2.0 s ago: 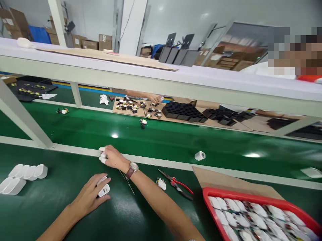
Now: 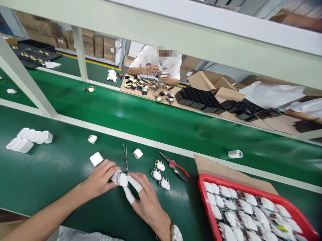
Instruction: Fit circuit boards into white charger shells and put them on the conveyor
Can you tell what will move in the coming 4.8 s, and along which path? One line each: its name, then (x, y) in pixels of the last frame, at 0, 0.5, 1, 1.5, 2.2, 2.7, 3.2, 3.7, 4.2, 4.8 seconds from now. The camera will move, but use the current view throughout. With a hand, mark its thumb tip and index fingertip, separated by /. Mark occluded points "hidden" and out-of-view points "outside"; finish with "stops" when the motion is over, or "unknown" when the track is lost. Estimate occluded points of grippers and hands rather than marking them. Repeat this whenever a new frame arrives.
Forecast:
white charger shell: (116, 177) (117, 177) (119, 176) (125, 176) (127, 179) (104, 116) (120, 120) stops
white charger shell: (96, 159) (96, 159) (96, 159) (96, 159) (96, 159) (96, 159) (103, 161) (112, 164) (112, 165) (110, 170)
circuit board with white top: (138, 153) (138, 153) (138, 153) (138, 153) (138, 153) (139, 152) (139, 159) (137, 161) (137, 162) (125, 167)
left hand: (119, 181)/(121, 170) (119, 182)/(122, 171) (115, 181)/(120, 175) (115, 179)/(118, 182) (116, 181)/(117, 183) (105, 114)/(102, 117) (103, 168)/(111, 157) (110, 176)/(114, 154) (111, 172)/(115, 156) (110, 182)/(116, 155)
right hand: (131, 188)/(127, 176) (127, 186)/(121, 180) (123, 183)/(118, 176) (133, 178)/(129, 171) (132, 175)/(127, 165) (140, 157)/(138, 152) (146, 164)/(140, 156) (146, 163)/(142, 153) (142, 167)/(139, 159) (132, 172)/(130, 163)

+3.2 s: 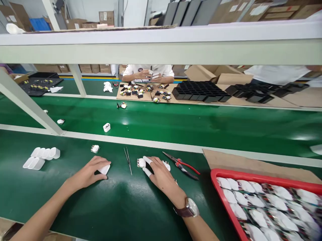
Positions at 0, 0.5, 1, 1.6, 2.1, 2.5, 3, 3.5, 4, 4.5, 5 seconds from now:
white charger shell: (104, 169) (115, 171) (115, 172) (113, 177) (112, 177) (114, 178) (113, 178) (112, 175) (113, 172) (118, 156) (124, 130)
circuit board with white top: (141, 163) (139, 165) (139, 165) (125, 172) (125, 175) (121, 181) (119, 180) (119, 179) hidden hidden hidden
circuit board with white top: (45, 111) (45, 111) (45, 111) (45, 111) (45, 111) (45, 111) (45, 111) (45, 111) (45, 111) (45, 111) (98, 113)
left hand: (106, 176)/(112, 163) (114, 183)/(115, 161) (115, 179)/(117, 162) (115, 189)/(117, 161) (114, 182)/(117, 172) (118, 183)/(118, 171) (120, 185)/(119, 173) (117, 184)/(121, 175) (114, 182)/(119, 182) (114, 159)/(116, 160) (105, 118)/(104, 114)
right hand: (148, 166)/(141, 159) (148, 165)/(142, 156) (144, 170)/(141, 162) (132, 176)/(128, 167) (132, 181)/(129, 172) (128, 189)/(122, 180) (126, 187)/(122, 187) (122, 186)/(116, 178) (123, 182)/(117, 173) (130, 164)/(127, 156) (128, 133)/(127, 125)

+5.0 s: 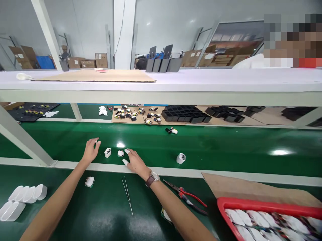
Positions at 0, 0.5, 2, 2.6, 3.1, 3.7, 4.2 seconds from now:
white charger shell: (41, 192) (41, 192) (97, 220) (101, 221) (103, 227) (102, 229) (104, 225)
circuit board with white top: (121, 153) (115, 195) (102, 233) (101, 225) (85, 232) (86, 233) (88, 225)
circuit board with white top: (95, 141) (96, 153) (85, 188) stops
left hand: (101, 144)/(100, 140) (96, 156)/(97, 148) (98, 227)/(101, 216) (105, 233)/(105, 200) (108, 235)/(112, 212) (109, 237)/(113, 215) (106, 235)/(112, 216)
right hand: (125, 160)/(124, 151) (120, 201)/(117, 195) (115, 233)/(112, 221) (123, 230)/(116, 217) (118, 237)/(108, 224) (117, 237)/(113, 240) (109, 237)/(105, 225)

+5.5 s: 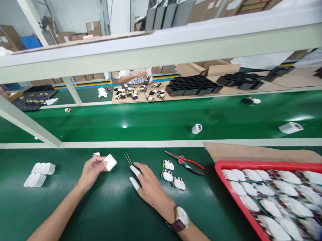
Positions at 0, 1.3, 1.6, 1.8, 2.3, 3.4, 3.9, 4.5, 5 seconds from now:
white charger shell: (110, 162) hidden (115, 136) stops
white charger shell: (50, 169) hidden (115, 174) (114, 176) (115, 180) (114, 181) (114, 181) (116, 181) (114, 184)
circuit board with white top: hidden hidden (127, 183) (125, 186) (121, 181) (115, 182) (114, 182) (114, 180) (113, 183)

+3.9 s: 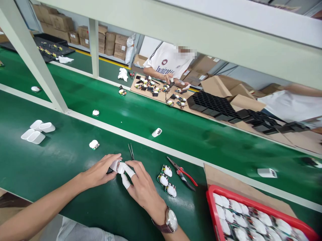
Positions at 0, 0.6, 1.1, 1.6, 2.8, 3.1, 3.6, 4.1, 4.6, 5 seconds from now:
white charger shell: (116, 165) (117, 166) (116, 168) (116, 170) (121, 166) (120, 168) (117, 170) (116, 171) (122, 172) (132, 174)
circuit board with white top: (96, 112) (96, 112) (96, 112) (120, 122) (94, 144) stops
left hand: (114, 170)/(122, 155) (115, 174)/(122, 156) (107, 163)/(119, 151) (121, 125)/(123, 121) (113, 171)/(117, 173) (115, 175)/(117, 162) (115, 179)/(121, 157) (115, 180)/(120, 160) (113, 177)/(120, 169) (117, 170)/(117, 169)
right hand: (126, 175)/(121, 166) (123, 174)/(120, 166) (115, 175)/(114, 166) (114, 175)/(111, 169) (132, 158)/(132, 151) (135, 167)/(128, 160) (137, 191)/(130, 192) (136, 187)/(129, 188) (144, 168)/(137, 164) (133, 167)/(128, 159)

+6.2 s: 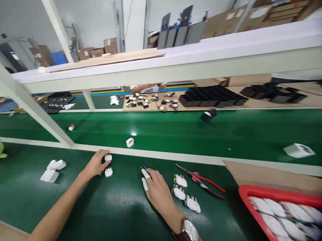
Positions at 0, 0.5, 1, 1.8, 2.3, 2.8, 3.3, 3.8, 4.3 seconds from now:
white charger shell: (59, 165) (64, 166) (119, 185) (119, 186) (121, 189) (119, 189) (121, 191) (123, 191) (126, 192)
circuit board with white top: (109, 172) (110, 175) (134, 177) (131, 187) (127, 191) (126, 191) (126, 192) (128, 192) hidden
circuit board with white top: (108, 157) (107, 172) stops
left hand: (110, 158)/(111, 151) (65, 165)/(65, 167) (122, 190)/(124, 183) (116, 193)/(123, 179) (122, 196)/(125, 177) (122, 196)/(125, 176) (124, 198)/(126, 177) (122, 199)/(126, 183) (121, 197)/(129, 197)
right hand: (149, 181)/(143, 176) (109, 174)/(110, 168) (135, 187)/(132, 178) (136, 192)/(130, 181) (135, 200)/(125, 189) (136, 199)/(125, 193) (133, 199)/(125, 193) (126, 199)/(121, 190) (137, 191)/(133, 177)

